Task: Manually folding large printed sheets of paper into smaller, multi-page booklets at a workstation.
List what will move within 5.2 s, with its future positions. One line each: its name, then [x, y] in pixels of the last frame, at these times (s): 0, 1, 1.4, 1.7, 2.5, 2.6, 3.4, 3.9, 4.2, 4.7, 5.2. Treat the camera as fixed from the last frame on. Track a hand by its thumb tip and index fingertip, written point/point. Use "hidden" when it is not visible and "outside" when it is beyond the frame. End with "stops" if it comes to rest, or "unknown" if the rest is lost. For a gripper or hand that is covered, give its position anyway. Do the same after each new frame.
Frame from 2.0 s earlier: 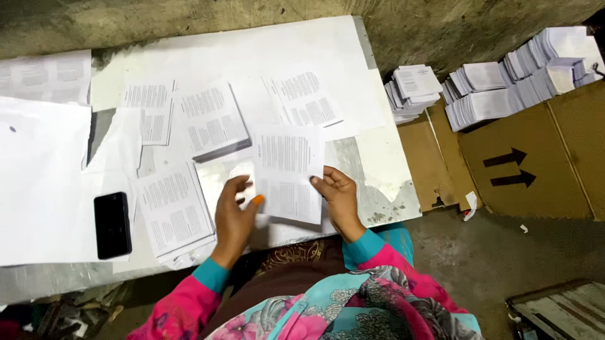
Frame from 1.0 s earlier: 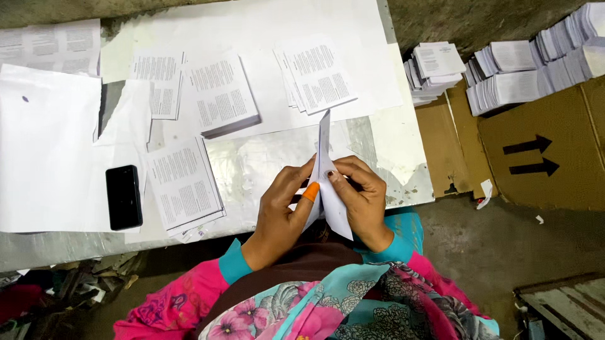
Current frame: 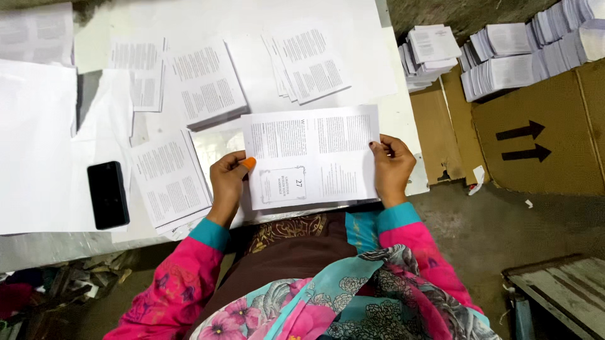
folded printed sheet: [311, 157] [300, 176] [305, 170] [306, 168] [307, 163] [306, 165] [289, 157] stops
left hand: [255, 159]/[252, 153] [300, 181]/[293, 166] [300, 181]/[296, 162] [302, 181]/[298, 161] [298, 182]/[296, 160] [306, 187]/[296, 162] [268, 161]/[267, 152] [264, 162]/[262, 143] [271, 162]/[281, 146] stops
right hand: [373, 145]/[378, 138] [302, 183]/[303, 164] [306, 187]/[306, 162] [310, 187]/[311, 162] [306, 191]/[299, 160] [316, 189]/[299, 162] [300, 190]/[295, 175] [301, 189]/[298, 175] [283, 194]/[277, 176] [313, 196]/[311, 177] [324, 201]/[317, 187]

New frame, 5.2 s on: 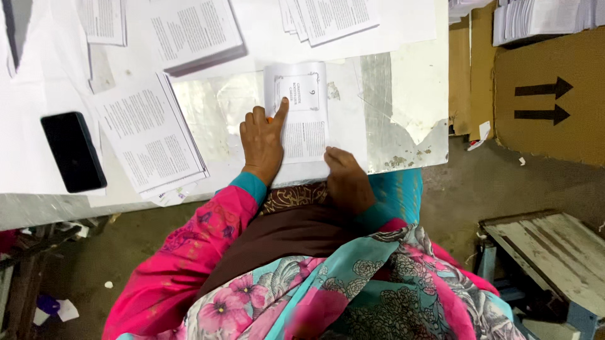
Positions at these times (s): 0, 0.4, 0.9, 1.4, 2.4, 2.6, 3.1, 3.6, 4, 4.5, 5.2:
left hand: [269, 119]/[286, 102] [270, 119]/[286, 103] [264, 122]/[278, 107] [266, 122]/[274, 113] [266, 121]/[273, 114] [266, 121]/[272, 113] [266, 122]/[273, 114] [267, 123]/[283, 107] stops
right hand: [332, 169]/[325, 151] [340, 152]/[337, 141] [327, 151]/[327, 137] [305, 168]/[301, 149] [287, 162]/[284, 160] [287, 162]/[284, 159] [289, 162]/[282, 156] [317, 163]/[320, 140] [322, 122]/[320, 100] [330, 96]/[318, 88] [335, 171]/[327, 171]

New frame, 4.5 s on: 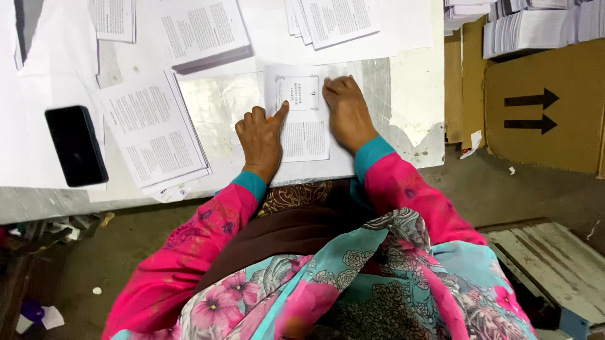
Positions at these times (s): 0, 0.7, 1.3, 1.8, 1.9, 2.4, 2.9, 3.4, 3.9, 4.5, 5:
small clear creasing tool: hidden hidden [377, 108] [353, 117] [347, 120] [330, 131] [322, 151] [323, 86] [327, 80] hidden hidden
left hand: [270, 118]/[285, 106] [271, 119]/[286, 107] [268, 120]/[269, 96] [263, 121]/[261, 116] [264, 120]/[261, 115] [262, 120]/[261, 115] [269, 120]/[280, 104] [267, 117]/[280, 103] [268, 119]/[279, 105] [267, 122]/[277, 106] [259, 117]/[265, 100]
right hand: [333, 96]/[321, 89] [336, 169]/[328, 169] [377, 113]/[384, 106] [363, 124]/[367, 122] [354, 129]/[361, 125] [337, 136]/[341, 129] [333, 154]/[333, 149] [327, 89]/[331, 83] [335, 81]/[338, 77] [345, 168]/[339, 172] [343, 131]/[354, 109]

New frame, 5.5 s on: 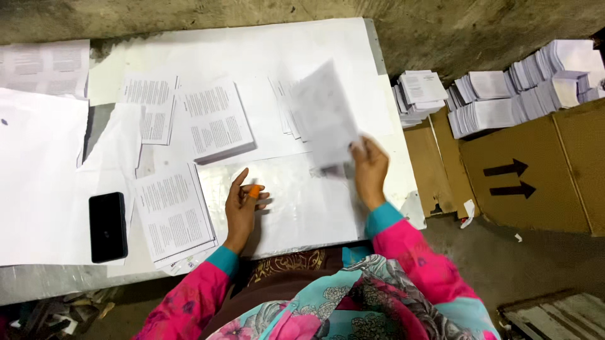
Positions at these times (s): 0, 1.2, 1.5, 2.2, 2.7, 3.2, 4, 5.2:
folded printed sheet: [215, 117] [220, 132] [277, 176] [294, 208] [308, 218] [321, 221] [308, 197] [292, 203]
left hand: [254, 190]/[246, 170] [205, 161]/[192, 155] [252, 198]/[243, 190] [286, 226]/[283, 190] [295, 228]/[297, 201] [303, 232]/[305, 205] [241, 198]/[241, 188] [262, 211]/[258, 204]
right hand: [352, 146]/[353, 136] [293, 183]/[293, 164] [313, 178]/[311, 166] [311, 209]/[309, 196] [303, 219]/[302, 203] [311, 221]/[312, 203] [363, 189]/[370, 177] [328, 198]/[326, 190]

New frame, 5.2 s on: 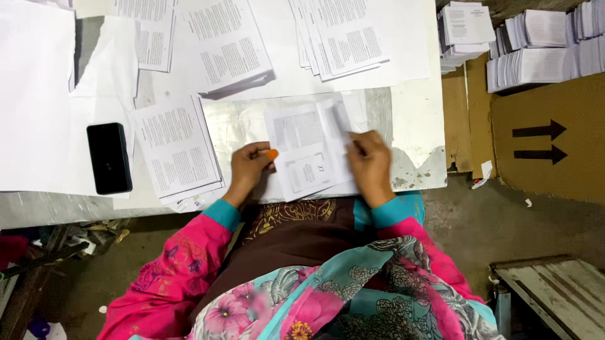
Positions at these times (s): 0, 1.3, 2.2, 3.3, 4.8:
folded printed sheet: [308, 147] [333, 162] [331, 145] [303, 129] [303, 130]
left hand: [274, 154]/[270, 146] [324, 174]/[325, 151] [323, 169]/[321, 145] [276, 137]/[277, 126] [272, 139]/[277, 125]
right hand: [349, 145]/[347, 136] [336, 182]/[336, 152] [328, 182]/[326, 147] [316, 162]/[309, 150] [312, 185]/[303, 180]

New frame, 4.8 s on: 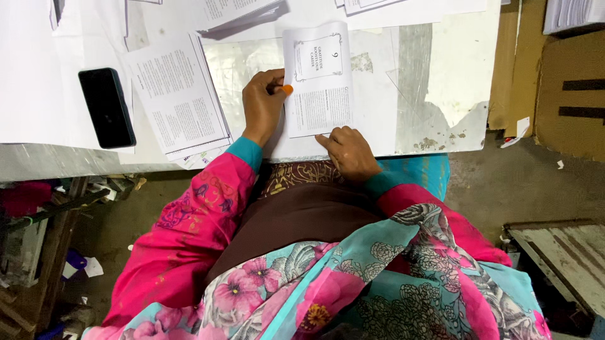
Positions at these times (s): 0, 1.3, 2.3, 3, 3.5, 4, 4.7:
left hand: [283, 91]/[288, 74] [287, 91]/[286, 72] [299, 97]/[309, 75] [307, 101]/[331, 74] [302, 98]/[330, 75] stops
right hand: [327, 145]/[317, 138] [327, 145]/[318, 140] [340, 143]/[339, 120] [315, 158]/[314, 132] [347, 152]/[346, 128] [344, 115]/[345, 92] [357, 112]/[346, 104]

